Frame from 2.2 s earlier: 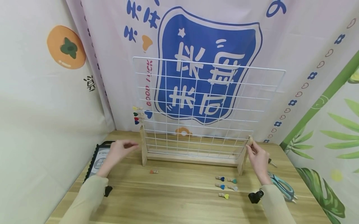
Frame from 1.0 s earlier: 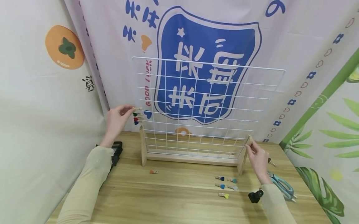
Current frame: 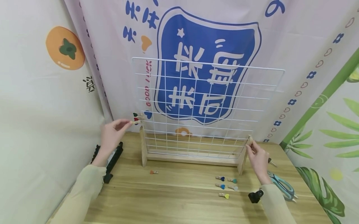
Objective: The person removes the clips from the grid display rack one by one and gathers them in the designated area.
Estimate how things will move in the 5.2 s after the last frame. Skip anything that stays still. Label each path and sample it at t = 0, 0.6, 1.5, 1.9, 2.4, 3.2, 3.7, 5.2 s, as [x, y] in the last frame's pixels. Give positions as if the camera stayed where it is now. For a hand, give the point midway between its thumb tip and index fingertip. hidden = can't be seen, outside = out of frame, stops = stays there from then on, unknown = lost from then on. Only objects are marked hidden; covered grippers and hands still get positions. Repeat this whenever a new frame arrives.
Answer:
yellow heart clip: [136, 123] [152, 165] [153, 178] stops
dark green heart clip: [137, 114] [137, 114] [137, 114] [137, 114] [137, 114] [138, 115] [138, 114] [151, 170]
left hand: [127, 123] [144, 162] [147, 176] [145, 169] [127, 127] [130, 114] [131, 114] [144, 169]

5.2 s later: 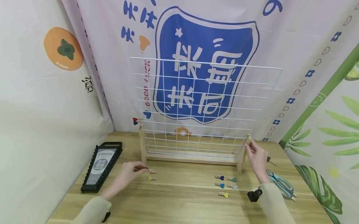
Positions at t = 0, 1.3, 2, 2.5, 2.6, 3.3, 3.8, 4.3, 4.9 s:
dark green heart clip: [150, 170] [151, 185] stops
red heart clip: [137, 119] [137, 119] [137, 119] [138, 119] [138, 120] [129, 118] [150, 142] [169, 165] [169, 172]
left hand: [143, 169] [143, 171] [127, 121] [130, 118] [130, 118] [122, 119] [142, 142] [161, 164] [163, 170]

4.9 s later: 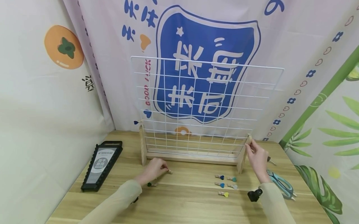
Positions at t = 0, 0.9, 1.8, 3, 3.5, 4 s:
navy heart clip: [138, 122] [138, 122] [138, 122] [137, 123] [138, 129] [162, 163]
left hand: [163, 170] [159, 164] [128, 122] [129, 122] [131, 130] [155, 163]

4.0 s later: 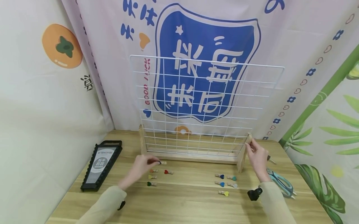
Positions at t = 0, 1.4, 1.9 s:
navy heart clip: [162, 162] [168, 180] [167, 180]
left hand: [155, 162] [161, 179] [158, 171]

